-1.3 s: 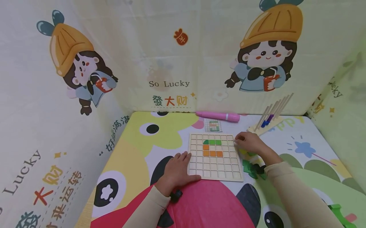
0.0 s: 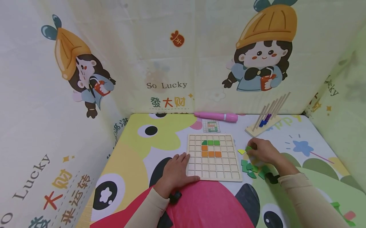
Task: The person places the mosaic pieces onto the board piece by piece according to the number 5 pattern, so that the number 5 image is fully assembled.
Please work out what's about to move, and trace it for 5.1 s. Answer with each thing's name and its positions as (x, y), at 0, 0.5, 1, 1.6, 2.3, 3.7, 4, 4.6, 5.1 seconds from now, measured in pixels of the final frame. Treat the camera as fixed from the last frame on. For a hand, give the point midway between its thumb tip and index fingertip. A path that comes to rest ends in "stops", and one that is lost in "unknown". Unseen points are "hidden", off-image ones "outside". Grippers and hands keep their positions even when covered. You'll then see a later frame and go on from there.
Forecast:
light green square tile: (249, 149) (233, 145) (223, 142) stops
yellow quarter-circle tile: (241, 152) hidden hidden hidden hidden (242, 151) (242, 151) (233, 151) (225, 154)
right hand: (249, 150) (236, 145) (225, 141) (224, 142) (229, 140) (244, 154) (244, 154) (235, 152) (226, 154)

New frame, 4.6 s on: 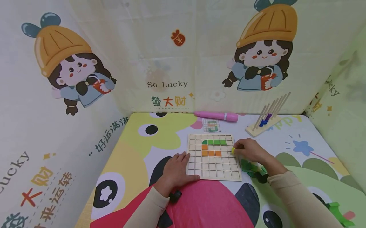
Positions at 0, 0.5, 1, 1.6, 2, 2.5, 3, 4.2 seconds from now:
yellow quarter-circle tile: (233, 150) (225, 153) stops
dark green square tile: (244, 162) (244, 162) (244, 162) (244, 162) (244, 162) (244, 162) (245, 161) (228, 159)
right hand: (235, 151) (226, 153) (225, 155) (225, 154) (236, 151) (246, 164) (246, 166) (229, 159)

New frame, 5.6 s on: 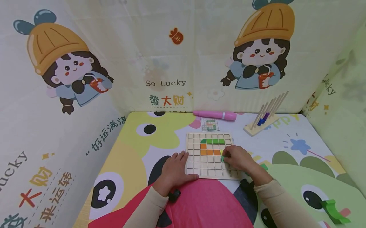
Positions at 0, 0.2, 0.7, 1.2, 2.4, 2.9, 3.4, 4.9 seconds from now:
dark green square tile: hidden hidden (244, 167) (244, 166) (242, 159) (227, 158) (225, 164) (225, 165)
right hand: (224, 160) (227, 158) (245, 161) (245, 171) (243, 160) (229, 160) (226, 165) (246, 168)

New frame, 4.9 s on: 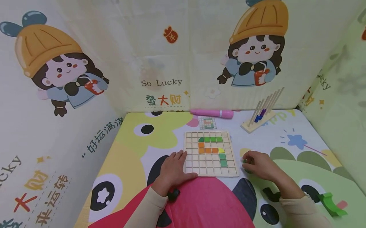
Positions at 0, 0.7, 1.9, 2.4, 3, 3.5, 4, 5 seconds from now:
dark green quarter-circle tile: (245, 161) (244, 162) (223, 168) stops
dark green square tile: (261, 163) (261, 163) (261, 163) (261, 163) (261, 163) (261, 164) (261, 165) (225, 166)
right hand: (244, 165) (246, 166) (226, 169) (223, 172) (229, 168) (258, 164) (265, 166) (226, 167)

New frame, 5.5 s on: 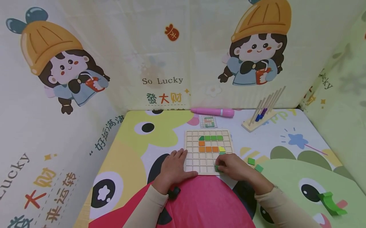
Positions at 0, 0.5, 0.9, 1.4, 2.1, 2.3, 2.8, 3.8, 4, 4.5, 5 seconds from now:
dark green square tile: (259, 168) (259, 168) (259, 168) (258, 168) (258, 168) (257, 166) (255, 165) (219, 164) (212, 166) (209, 168) (209, 169)
right hand: (218, 170) (217, 170) (217, 170) (239, 167) (263, 171) (262, 170) (260, 168) (221, 164) (214, 167) (211, 170) (210, 171)

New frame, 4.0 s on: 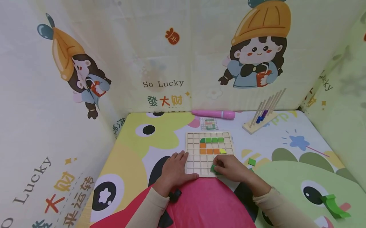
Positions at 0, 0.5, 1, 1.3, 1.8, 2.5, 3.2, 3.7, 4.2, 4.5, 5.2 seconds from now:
dark green quarter-circle tile: (250, 171) (250, 171) (250, 171) (250, 171) (250, 171) (250, 171) (251, 170) (247, 168) (224, 166) (210, 169) (204, 170)
right hand: (216, 169) (212, 172) (211, 174) (212, 172) (239, 169) (252, 175) (254, 175) (248, 173) (226, 168) (211, 170) (205, 171)

